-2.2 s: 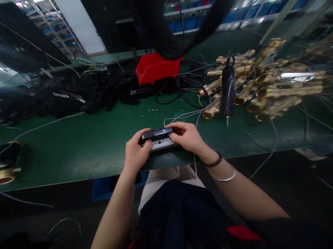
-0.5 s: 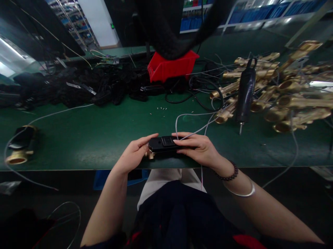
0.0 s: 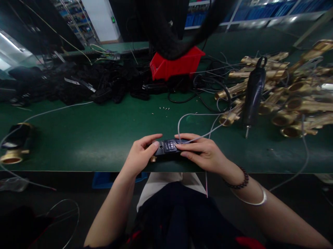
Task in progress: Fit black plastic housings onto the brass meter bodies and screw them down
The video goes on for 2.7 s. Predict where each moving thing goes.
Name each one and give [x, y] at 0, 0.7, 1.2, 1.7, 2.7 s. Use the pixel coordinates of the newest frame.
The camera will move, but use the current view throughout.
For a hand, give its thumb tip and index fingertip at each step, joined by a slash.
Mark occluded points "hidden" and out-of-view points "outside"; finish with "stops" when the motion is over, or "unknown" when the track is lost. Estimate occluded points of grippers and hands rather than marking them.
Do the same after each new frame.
black plastic housing: [168, 147] [168, 136] [168, 135] [168, 137] [167, 146]
brass meter body with metal plate and cable: [166, 156] [170, 148] [170, 149] [170, 150] [168, 156]
left hand: [157, 143]/[161, 136] [158, 145]/[161, 132] [156, 141]/[159, 129] [156, 142]/[161, 131] [154, 150]/[161, 141]
right hand: [183, 152]/[174, 148] [181, 134]/[173, 134] [181, 140]/[171, 135] [180, 142]/[170, 134] [183, 153]/[180, 150]

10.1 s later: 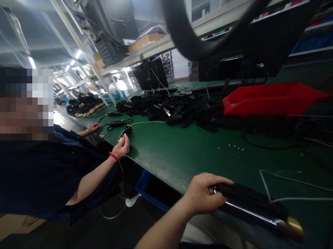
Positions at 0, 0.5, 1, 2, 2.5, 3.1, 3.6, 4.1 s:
black plastic housing: [250, 199] [243, 194] [239, 183] [235, 185] [234, 187] [233, 191] [236, 198] [239, 201]
brass meter body with metal plate and cable: [253, 218] [245, 210] [237, 196] [236, 200] [234, 202] [231, 205] [234, 209] [237, 212]
left hand: [227, 195]/[235, 185] [219, 190]/[229, 181] [219, 178]/[225, 175] [215, 177]/[219, 176] unknown

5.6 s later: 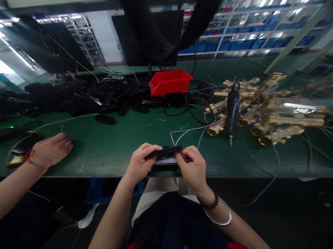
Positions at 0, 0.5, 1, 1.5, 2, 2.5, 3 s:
black plastic housing: [165, 151] [164, 148] [163, 147] [163, 149] [164, 151] [164, 154] [163, 159]
left hand: [153, 155]/[161, 150] [155, 153]/[160, 141] [154, 151]/[161, 141] [154, 149]/[161, 143] [153, 153]/[161, 147] [153, 156]/[156, 159] [148, 151]/[157, 152]
right hand: [177, 152]/[176, 158] [178, 155]/[175, 141] [178, 152]/[173, 148] [178, 151]/[173, 149] [176, 158]/[176, 153] [177, 162]/[180, 164] [179, 166]/[176, 171]

